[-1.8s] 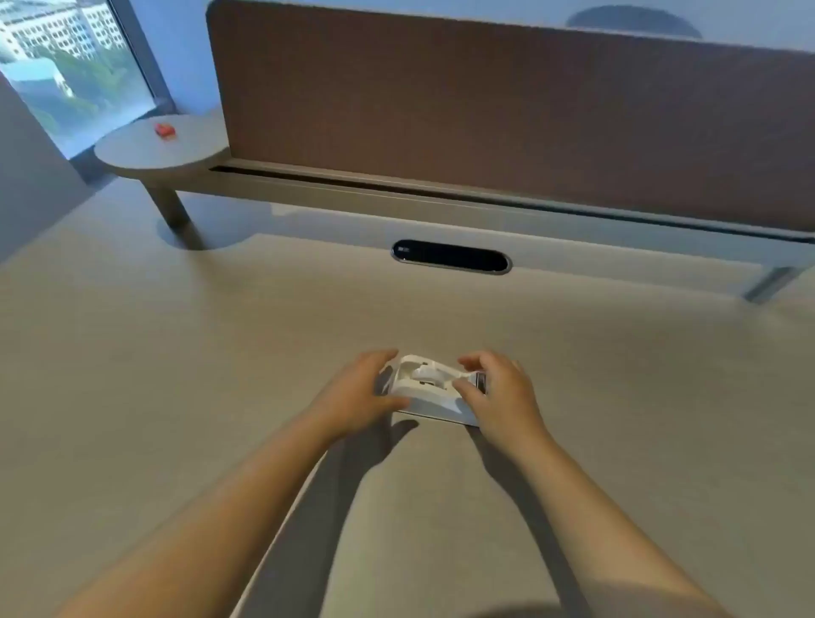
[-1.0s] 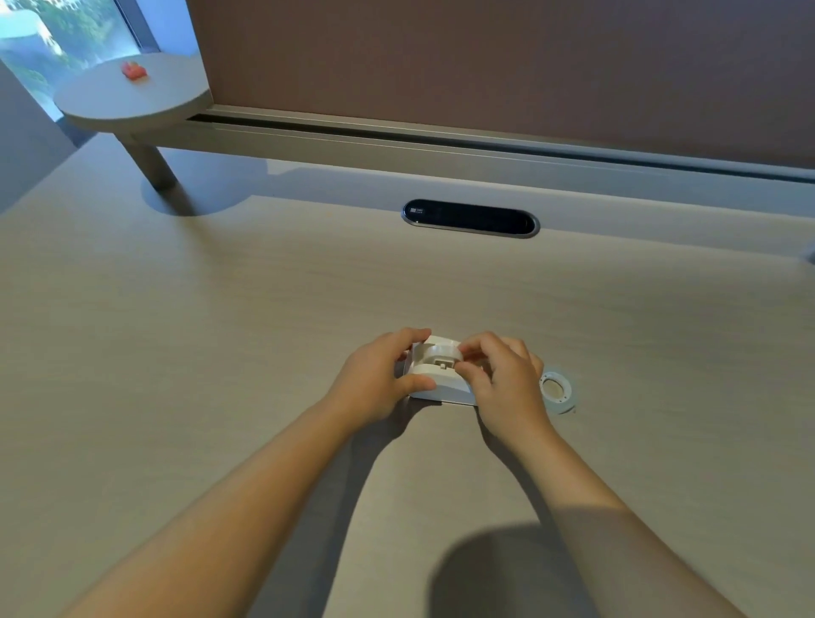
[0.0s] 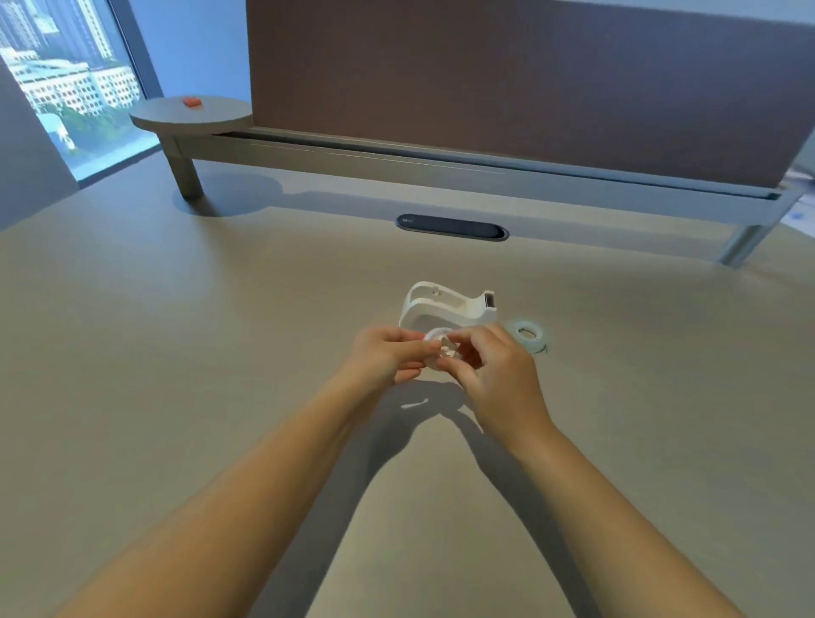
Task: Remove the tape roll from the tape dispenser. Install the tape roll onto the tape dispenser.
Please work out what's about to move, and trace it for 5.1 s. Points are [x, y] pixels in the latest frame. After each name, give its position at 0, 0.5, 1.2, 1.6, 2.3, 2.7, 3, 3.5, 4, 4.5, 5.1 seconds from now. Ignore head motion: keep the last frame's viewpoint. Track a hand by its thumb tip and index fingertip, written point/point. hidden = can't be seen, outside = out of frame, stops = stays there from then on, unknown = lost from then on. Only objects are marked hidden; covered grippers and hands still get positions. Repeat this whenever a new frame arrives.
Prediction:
white empty tape core ring: [439, 345] [448, 377] [464, 356] [471, 357] [468, 347] [461, 346] [457, 384] [462, 393] stops
white square plastic spindle: [447, 347] [458, 377] [471, 360] [478, 358] [475, 351] [472, 351] [539, 341] [619, 365] [607, 360] [497, 355] [483, 361]
translucent pale blue tape roll: [527, 335] [527, 335] [527, 335] [527, 335] [527, 335] [527, 335] [527, 335] [539, 335] [552, 336] [471, 362] [470, 361]
left hand: [444, 342]/[441, 345] [457, 362]/[454, 367] [467, 346]/[471, 353] [471, 349]/[476, 349] [465, 333]/[464, 343] [455, 331]/[461, 346] [449, 349]/[448, 346] [534, 340]/[536, 329] [551, 335]/[549, 327] [468, 350]/[488, 347] [465, 352]/[481, 351]
right hand: [432, 346]/[437, 334] [446, 378]/[452, 363] [462, 361]/[468, 350] [467, 359]/[472, 348] [463, 351]/[469, 339] [458, 349]/[462, 334] [527, 338]/[540, 318] [606, 361]/[610, 348] [599, 355]/[599, 344] [486, 358]/[502, 346] [475, 366]/[483, 353]

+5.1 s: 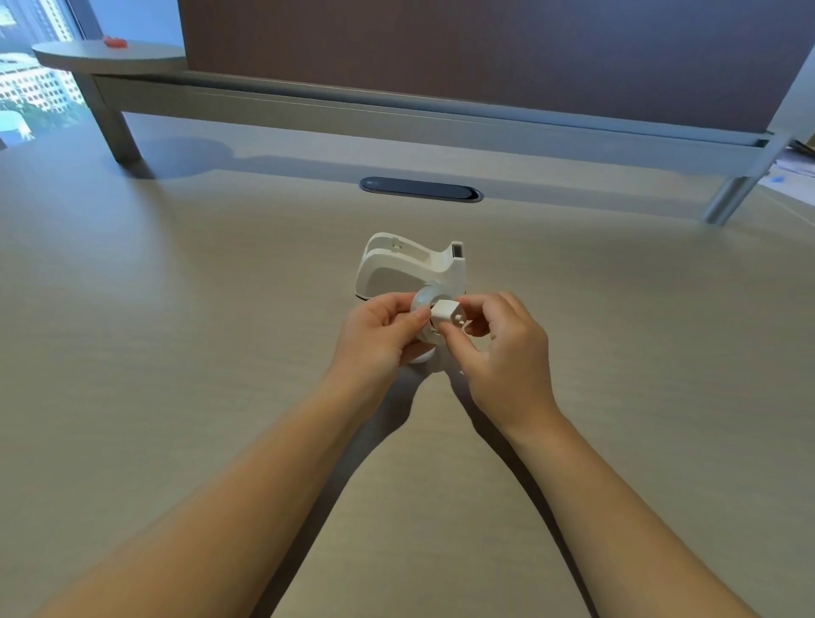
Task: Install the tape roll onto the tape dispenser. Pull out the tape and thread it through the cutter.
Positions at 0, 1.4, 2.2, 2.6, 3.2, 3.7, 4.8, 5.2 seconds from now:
white square plastic spindle: [447, 312] [434, 335] [449, 326] [446, 326] [428, 303] [449, 319] [400, 236] [400, 254]
translucent pale blue tape roll: [432, 312] [429, 335] [452, 321] [447, 321] [437, 308] [451, 312] [399, 227] [402, 245]
left hand: [427, 303]/[444, 300] [431, 309]/[436, 324] [450, 318]/[447, 317] [443, 309]/[436, 315] [425, 290]/[441, 307] [421, 284]/[440, 291] [392, 214]/[390, 210] [392, 234]/[389, 227]
right hand: [438, 320]/[449, 305] [429, 348]/[434, 329] [455, 312]/[459, 317] [446, 306]/[458, 317] [472, 298]/[459, 282] [461, 306]/[465, 304] [413, 260]/[431, 230] [412, 259]/[428, 236]

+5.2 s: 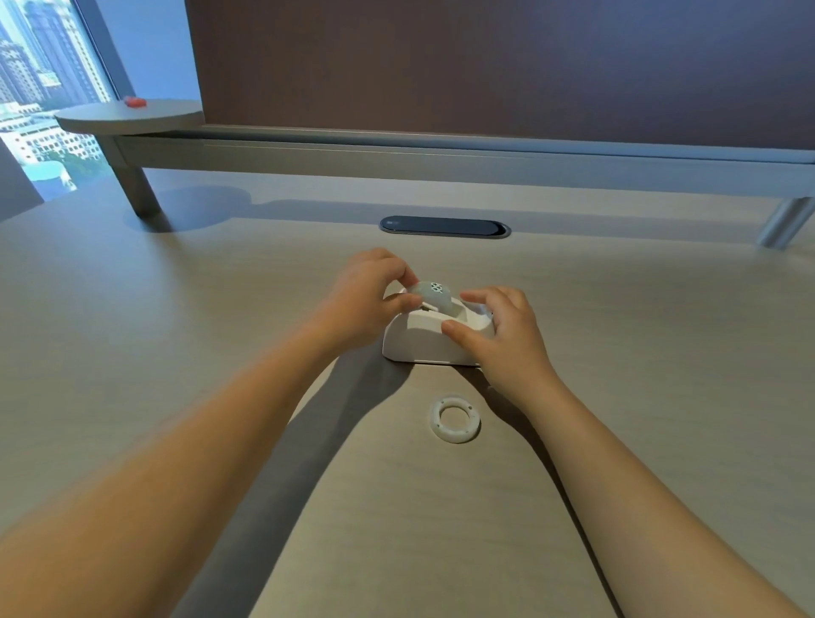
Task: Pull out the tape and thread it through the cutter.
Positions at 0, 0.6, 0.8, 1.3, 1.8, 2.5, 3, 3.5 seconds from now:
left hand: [421, 288]/[416, 279] [422, 284]/[428, 286] [417, 284]/[428, 276] [416, 310]/[408, 270] stops
right hand: [444, 315]/[460, 286] [441, 315]/[454, 293] [447, 304]/[452, 290] [439, 283]/[439, 296] [413, 275]/[453, 294] [486, 273]/[470, 267] [487, 288]/[502, 283] [492, 301]/[507, 317]

